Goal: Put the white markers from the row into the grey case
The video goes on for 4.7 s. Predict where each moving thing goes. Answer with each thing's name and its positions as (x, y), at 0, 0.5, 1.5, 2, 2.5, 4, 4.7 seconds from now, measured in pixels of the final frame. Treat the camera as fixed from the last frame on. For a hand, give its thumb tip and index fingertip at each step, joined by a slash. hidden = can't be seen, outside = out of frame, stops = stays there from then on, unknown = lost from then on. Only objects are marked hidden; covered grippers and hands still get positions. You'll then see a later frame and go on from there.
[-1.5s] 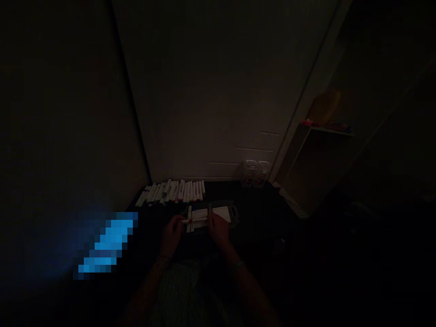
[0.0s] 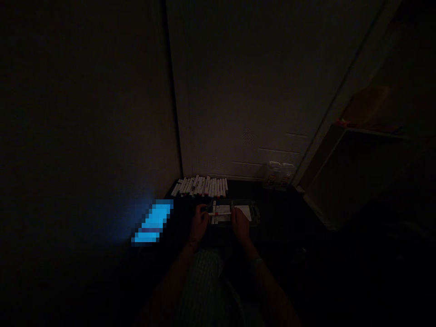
white marker with pink band: (220, 213) (220, 213) (219, 211) (220, 211) (218, 211) (226, 198) (215, 211)
left hand: (208, 213)/(208, 206) (209, 214)/(209, 207) (208, 212)/(209, 207) (210, 211)/(210, 210) (204, 210)/(203, 210) (217, 221)/(219, 208) (214, 223)/(213, 210)
right hand: (235, 211)/(232, 211) (235, 210)/(232, 211) (235, 209)/(231, 211) (234, 210)/(230, 210) (231, 213)/(227, 209) (236, 184)/(235, 185) (222, 192)/(219, 192)

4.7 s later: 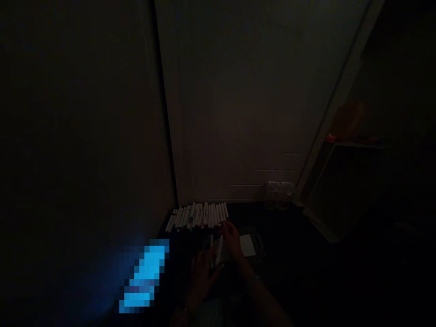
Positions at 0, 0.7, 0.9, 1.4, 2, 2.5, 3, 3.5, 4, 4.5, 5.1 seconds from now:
left hand: (218, 265)/(216, 247) (220, 264)/(214, 242) (220, 264)/(215, 242) (220, 265)/(215, 242) (222, 267)/(216, 243) (222, 267)/(227, 254) (222, 269)/(228, 256) (222, 269)/(226, 253) (222, 268)/(226, 253) unknown
right hand: (224, 224)/(221, 224) (220, 226)/(217, 228) (220, 228)/(216, 228) (216, 232)/(214, 229) (219, 233)/(219, 230) (221, 230)/(220, 232) (220, 234)/(219, 230) (228, 233)/(223, 227) (224, 245)/(220, 234) stops

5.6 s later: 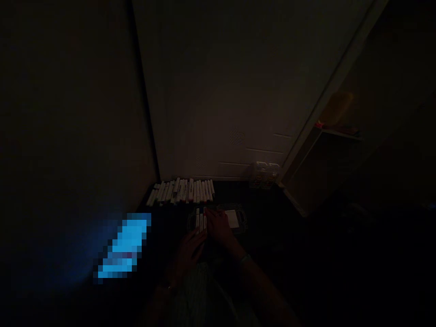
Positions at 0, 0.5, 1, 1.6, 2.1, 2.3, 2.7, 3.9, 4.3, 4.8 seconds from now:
left hand: (202, 246)/(209, 234) (201, 246)/(209, 234) (201, 244)/(206, 230) (202, 245)/(208, 232) (207, 244)/(203, 222) (209, 242)/(206, 219) (208, 241)/(207, 220) (210, 242)/(210, 221) stops
right hand: (209, 222)/(206, 209) (209, 221)/(205, 210) (210, 221)/(207, 209) (209, 222)/(205, 211) (209, 223)/(206, 211) (210, 221)/(207, 209) (230, 216)/(227, 207) (242, 220)/(240, 211) stops

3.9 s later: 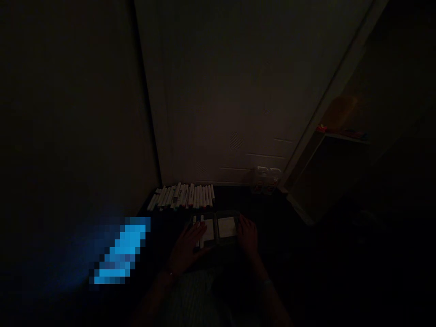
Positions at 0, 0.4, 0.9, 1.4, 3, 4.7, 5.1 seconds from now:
white marker with dark band: hidden hidden hidden hidden hidden (180, 172) (208, 223)
left hand: (207, 249)/(208, 227) (206, 249)/(207, 228) (206, 249)/(208, 229) (202, 250)/(205, 232) (180, 195)/(180, 191) (185, 177)/(183, 178) (207, 234)/(212, 231)

